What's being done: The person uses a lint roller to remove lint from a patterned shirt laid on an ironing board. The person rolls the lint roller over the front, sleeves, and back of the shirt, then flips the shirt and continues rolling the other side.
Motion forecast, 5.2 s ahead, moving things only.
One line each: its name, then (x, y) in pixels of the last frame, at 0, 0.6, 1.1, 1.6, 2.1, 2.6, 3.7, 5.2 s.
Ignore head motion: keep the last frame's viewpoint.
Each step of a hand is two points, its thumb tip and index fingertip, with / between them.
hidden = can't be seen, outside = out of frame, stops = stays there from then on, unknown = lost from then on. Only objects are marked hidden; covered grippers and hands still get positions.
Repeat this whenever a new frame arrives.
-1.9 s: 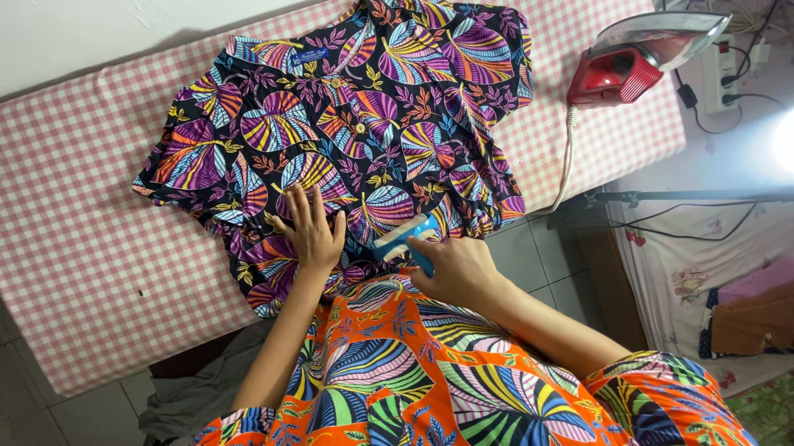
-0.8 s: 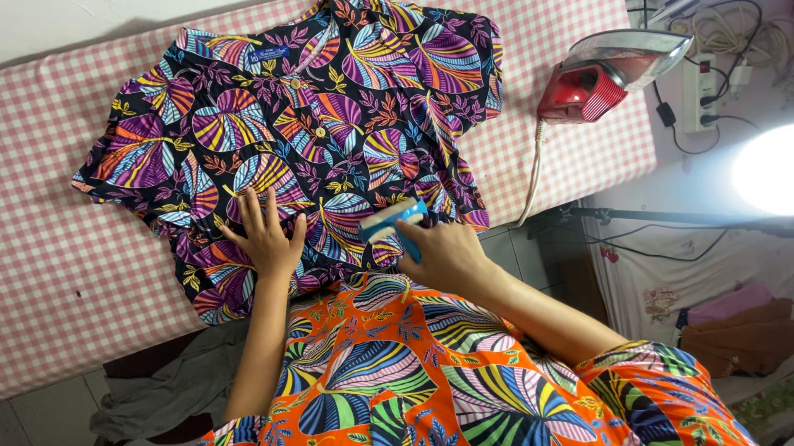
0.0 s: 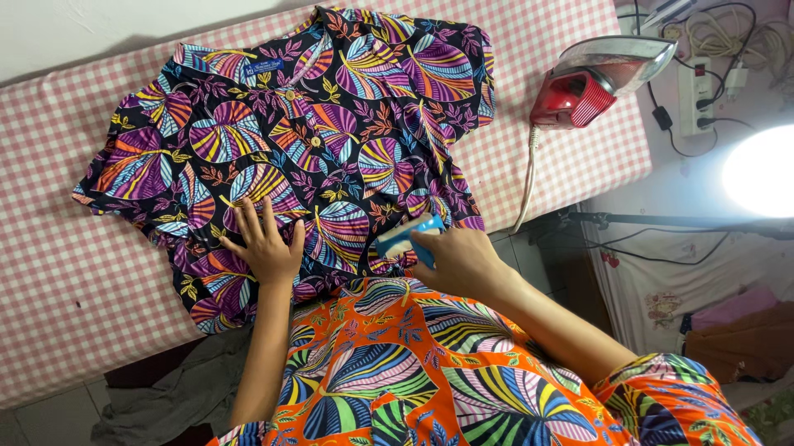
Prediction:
blue lint roller: (414, 240) (402, 129) (426, 186) (454, 200) (424, 208) (274, 270) (455, 193) outside
black leaf-patterned shirt: (304, 167) (304, 167) (304, 167) (304, 167) (304, 167) (304, 167) (326, 171) (310, 154)
left hand: (298, 221)/(264, 199) (298, 223)/(263, 199) (297, 223)/(262, 200) (298, 225)/(261, 202) (244, 240)/(230, 226) (147, 325)/(140, 312) (230, 258)/(225, 286) (85, 116)/(115, 124)
right hand: (417, 265)/(412, 235) (421, 187)/(415, 141) (442, 225)/(436, 185) (480, 235)/(469, 205) (473, 217)/(444, 204) (331, 261)/(290, 261) (512, 187)/(479, 175) (461, 51)/(469, 35)

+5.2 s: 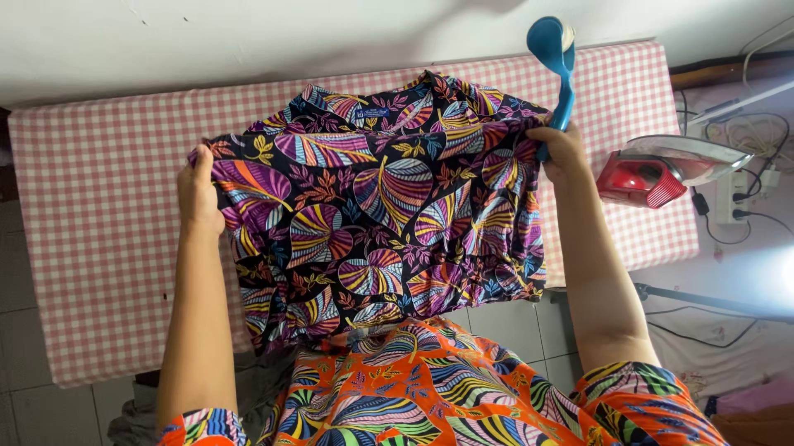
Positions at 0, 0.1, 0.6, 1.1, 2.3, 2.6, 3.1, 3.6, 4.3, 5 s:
blue lint roller: (558, 72) (551, 63) (507, 89) (495, 173) (417, 199) (325, 210) (277, 170) (293, 252) (285, 289) (317, 275)
left hand: (200, 148)/(220, 156) (201, 132)/(222, 140) (243, 147)/(219, 133) (280, 263)/(255, 282) (269, 265)/(247, 249) (294, 286)/(259, 251) (275, 283)/(254, 256) (253, 278)/(234, 258) (252, 278)/(235, 257) (258, 276)/(243, 256)
right hand: (530, 133)/(540, 121) (522, 121)/(532, 110) (498, 137)/(510, 129) (505, 209)/(519, 200) (434, 240)/(449, 225) (349, 254)/(354, 232) (289, 222)/(287, 183) (289, 277)/(290, 245) (283, 311)/(298, 285) (306, 308)/(316, 274)

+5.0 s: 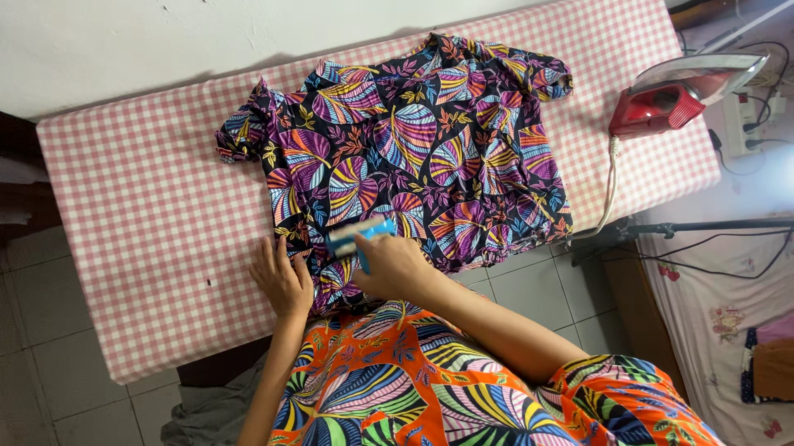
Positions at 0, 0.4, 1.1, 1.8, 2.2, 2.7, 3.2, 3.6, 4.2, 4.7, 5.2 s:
blue lint roller: (361, 239) (353, 136) (373, 211) (436, 241) (371, 223) (398, 248) (366, 272) (445, 245) (476, 225) (432, 236) (412, 166)
left hand: (298, 256)/(281, 239) (297, 255)/(280, 237) (301, 256)/(286, 242) (324, 294)/(302, 311) (307, 301)/(305, 301) (288, 296)/(298, 304) (276, 280)/(276, 284) (337, 253)/(326, 235) (343, 255)/(320, 233) (354, 235)/(337, 214) (353, 238)/(337, 215)
right hand: (356, 272)/(359, 240) (351, 186)/(356, 145) (381, 250)/(374, 211) (478, 269)/(437, 236) (417, 245)/(386, 220) (452, 249)/(409, 240) (420, 269)/(377, 264) (497, 247)/(453, 237) (531, 227)/(492, 214) (462, 268)/(438, 243) (419, 198)/(416, 165)

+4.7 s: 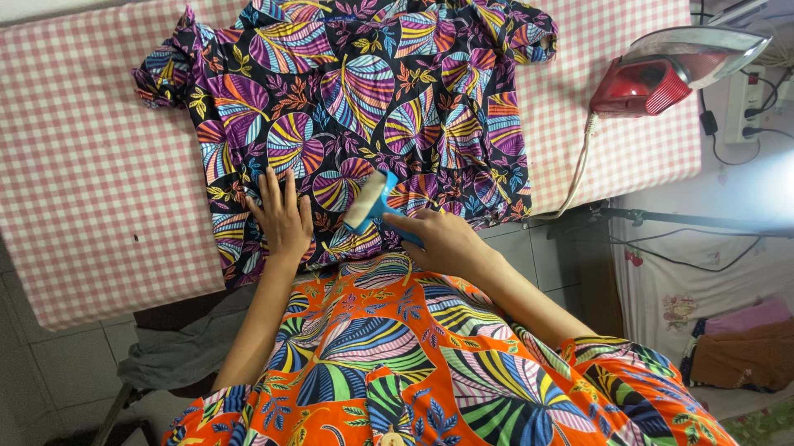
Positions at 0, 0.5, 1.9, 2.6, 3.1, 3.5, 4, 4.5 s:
blue lint roller: (380, 208) (366, 127) (363, 84) (404, 119) (421, 127) (433, 212) (450, 66) (459, 207)
left hand: (305, 195)/(289, 170) (305, 198)/(289, 171) (303, 195)/(287, 169) (364, 203)/(353, 169) (366, 203)/(355, 170) (374, 204)/(362, 171) (384, 210)/(375, 175) (397, 187)/(386, 153)
right hand: (408, 247)/(385, 217) (370, 164)/(370, 126) (361, 151)/(367, 105) (400, 153)/(406, 118) (414, 179)/(422, 138) (436, 238)/(436, 210) (440, 123)/(454, 82) (460, 231)/(459, 207)

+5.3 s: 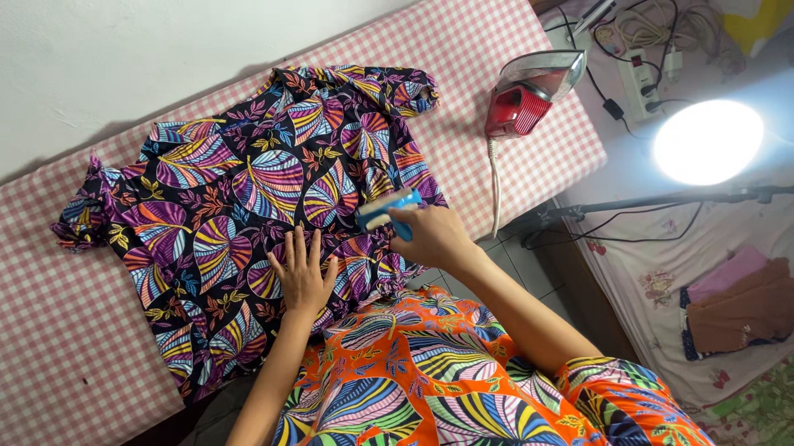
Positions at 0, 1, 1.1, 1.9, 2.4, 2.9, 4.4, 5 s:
blue lint roller: (393, 213) (420, 207) (411, 193) (457, 238) (451, 240) (418, 259) (433, 238) (465, 145)
left hand: (334, 259)/(316, 230) (335, 261)/(316, 235) (334, 262)/(316, 235) (336, 269)/(317, 243) (335, 269)/(316, 244) (252, 287)/(242, 275) (167, 342)/(168, 337) (178, 330)/(190, 306)
right hand: (397, 240)/(391, 211) (436, 243)/(423, 209) (426, 234)/(416, 198) (493, 242)/(462, 224) (500, 233)/(466, 218) (470, 231)/(431, 229) (488, 217)/(458, 205) (468, 181)/(489, 153)

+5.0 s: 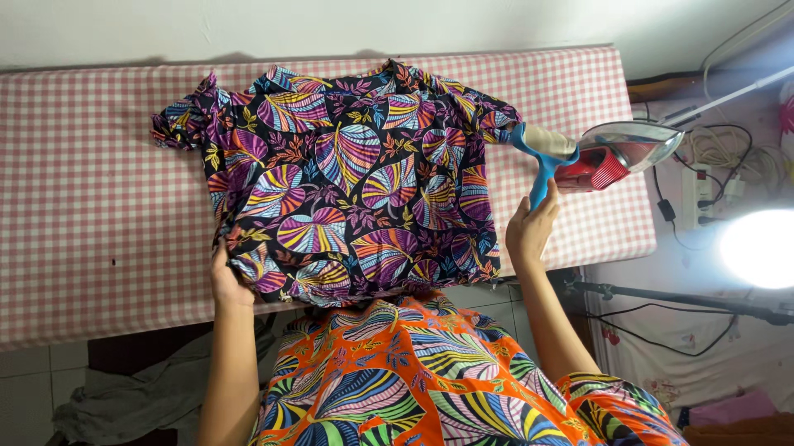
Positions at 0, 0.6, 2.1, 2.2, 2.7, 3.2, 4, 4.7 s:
blue lint roller: (545, 157) (537, 128) (543, 118) stops
black leaf-patterned shirt: (354, 186) (319, 188) (333, 185) (334, 186) (351, 190) (356, 191) (345, 202) (372, 209)
left hand: (223, 237)/(238, 224) (145, 254)/(175, 236) (207, 226)/(227, 233) (240, 230)/(247, 239) (263, 287)/(255, 284) (257, 208)/(218, 206) (211, 171)/(219, 173) (346, 243)/(331, 257)
right hand: (526, 200)/(555, 180) (515, 179)/(538, 153) (416, 195)/(421, 197) (415, 203)/(434, 197) (443, 229)/(438, 221) (441, 191)/(435, 194) (440, 207)/(437, 207) (355, 171)/(351, 172)

